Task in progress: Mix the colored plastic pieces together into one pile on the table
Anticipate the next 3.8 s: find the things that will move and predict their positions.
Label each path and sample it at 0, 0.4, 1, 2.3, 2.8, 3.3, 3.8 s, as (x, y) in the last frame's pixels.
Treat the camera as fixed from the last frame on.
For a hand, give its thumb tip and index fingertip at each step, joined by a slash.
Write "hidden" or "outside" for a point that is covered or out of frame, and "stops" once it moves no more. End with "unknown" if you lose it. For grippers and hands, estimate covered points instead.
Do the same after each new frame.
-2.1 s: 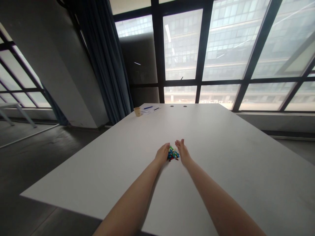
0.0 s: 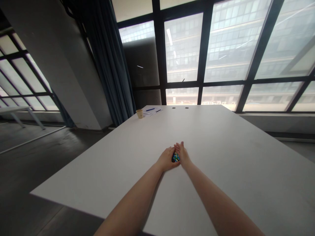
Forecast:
pile of colored plastic pieces: (176, 157) (175, 156) (171, 157) (171, 157) (171, 157) (169, 153) (168, 153)
left hand: (180, 162)/(178, 149) (178, 159)/(179, 150) (169, 155)/(163, 149) (202, 215)/(196, 191) (186, 157)/(185, 151) (177, 156)/(179, 156) (176, 154)/(178, 156)

